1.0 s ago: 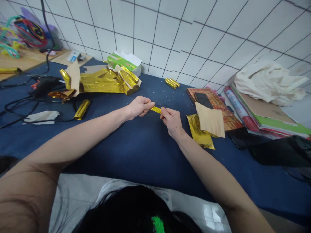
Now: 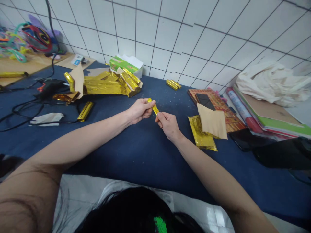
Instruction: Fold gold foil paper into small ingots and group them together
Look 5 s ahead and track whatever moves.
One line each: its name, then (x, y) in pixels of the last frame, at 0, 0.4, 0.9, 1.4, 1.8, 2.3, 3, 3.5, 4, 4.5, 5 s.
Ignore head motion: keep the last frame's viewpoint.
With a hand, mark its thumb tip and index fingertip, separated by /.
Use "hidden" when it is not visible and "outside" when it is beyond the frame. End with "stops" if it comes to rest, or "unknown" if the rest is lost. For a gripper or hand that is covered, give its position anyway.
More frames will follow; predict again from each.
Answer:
small folded gold foil paper: (155, 109) (154, 109) (156, 109) (155, 111) (158, 109) (158, 109) (157, 110) (158, 110) (153, 108) (159, 108) (167, 112)
left hand: (158, 103)/(152, 108) (156, 101)/(151, 106) (155, 105)/(147, 111) (155, 104)/(147, 111) (157, 104)/(154, 106) (156, 103)/(151, 108) (151, 109)/(155, 107) (153, 105)/(154, 103) (160, 112)/(159, 114) (155, 104)/(151, 108) (161, 118)/(156, 122)
right hand: (157, 112)/(157, 122) (157, 113)/(158, 123) (163, 108)/(165, 120) (160, 111)/(161, 120) (164, 106)/(163, 117) (163, 108)/(161, 116) (164, 112)/(162, 109) (163, 110)/(163, 110) (159, 112)/(159, 121) (166, 107)/(164, 118) (161, 110)/(165, 120)

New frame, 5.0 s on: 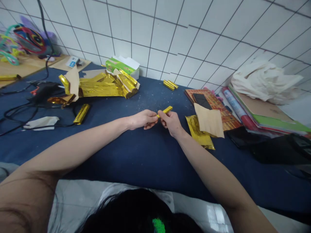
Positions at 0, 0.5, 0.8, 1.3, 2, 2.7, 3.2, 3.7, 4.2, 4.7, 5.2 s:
small folded gold foil paper: (164, 112) (161, 115) (157, 117) (157, 115) (157, 123) (152, 112) (154, 113) (153, 112) (154, 111) (157, 113) (158, 115)
left hand: (159, 118)/(154, 123) (158, 120)/(153, 123) (157, 115)/(155, 121) (156, 115)/(151, 120) (157, 113)/(149, 117) (152, 103)/(146, 110) (156, 115)/(156, 116) (150, 105)/(147, 109) (149, 103)/(148, 106) (151, 108)/(151, 102) (153, 111)/(151, 108)
right hand: (159, 111)/(163, 121) (165, 106)/(168, 116) (161, 110)/(161, 120) (160, 111)/(160, 121) (153, 117)/(155, 124) (155, 117)/(157, 123) (154, 117)/(157, 124) (156, 114)/(158, 123) (156, 115)/(159, 124) (161, 110)/(160, 119) (161, 109)/(160, 115)

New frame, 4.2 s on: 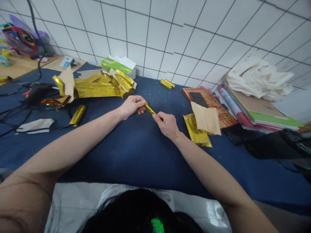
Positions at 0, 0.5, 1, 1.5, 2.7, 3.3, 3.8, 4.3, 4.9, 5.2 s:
small folded gold foil paper: (151, 111) (154, 112) (155, 115) (155, 117) (152, 100) (155, 107) (156, 111) (156, 112) stops
left hand: (146, 103)/(145, 105) (148, 108)/(148, 102) (150, 111)/(148, 108) (150, 114)/(149, 111) (146, 103)/(143, 102) (148, 102)/(144, 103) (153, 114)/(154, 113) (152, 114)/(156, 109) (150, 114)/(154, 110) (151, 116)/(155, 112)
right hand: (153, 115)/(157, 123) (158, 110)/(158, 118) (158, 109)/(157, 115) (156, 112)/(157, 117) (166, 104)/(167, 108) (162, 108)/(164, 110) (164, 106)/(165, 108) (162, 106)/(164, 106) (161, 108)/(162, 110) (161, 108)/(162, 110)

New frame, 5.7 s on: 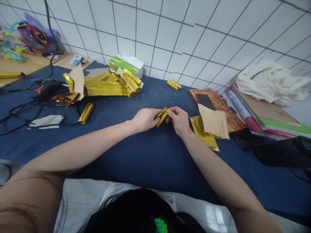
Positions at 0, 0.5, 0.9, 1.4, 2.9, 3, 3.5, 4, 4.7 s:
small folded gold foil paper: (161, 116) (161, 118) (161, 119) (163, 118) (166, 117) (165, 117) (165, 116) (168, 114) (168, 114)
left hand: (158, 118)/(162, 118) (158, 119)/(161, 113) (158, 118)/(162, 117) (159, 118)/(163, 117) (158, 121)/(169, 115) (158, 121)/(168, 115) (159, 119)/(167, 112) (159, 118)/(167, 112) (163, 120)/(169, 114)
right hand: (167, 110)/(168, 112) (166, 112)/(167, 113) (165, 111)/(166, 113) (167, 110)/(169, 111) (170, 109)/(171, 109) (169, 109)/(171, 109) (169, 108)/(170, 109) (172, 107)/(172, 105) (171, 108)/(171, 106)

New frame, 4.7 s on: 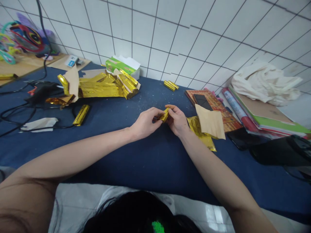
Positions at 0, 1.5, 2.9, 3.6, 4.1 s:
small folded gold foil paper: (165, 115) (165, 111) (163, 108) (163, 112) (161, 116)
left hand: (160, 121)/(166, 115) (160, 112)/(160, 108) (156, 111)/(155, 108) (155, 114)/(161, 111) (154, 115)/(159, 114)
right hand: (168, 109)/(168, 107) (167, 109)/(170, 107) (165, 110)/(168, 108) (166, 110)/(166, 113) (162, 114)/(163, 115)

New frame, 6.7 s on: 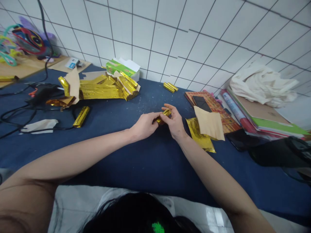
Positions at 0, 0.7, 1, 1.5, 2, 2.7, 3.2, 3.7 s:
left hand: (157, 121)/(165, 120) (155, 123)/(166, 117) (156, 122)/(167, 115) (159, 124)/(167, 119) (159, 124)/(165, 121) (161, 124)/(167, 122) (158, 117)/(162, 113) (159, 115)/(159, 112)
right hand: (161, 115)/(165, 106) (162, 115)/(162, 112) (162, 114)/(163, 115) (163, 115)/(163, 117) (162, 116)/(162, 119) (160, 116)/(164, 119) (167, 111)/(168, 105) (161, 115)/(160, 113)

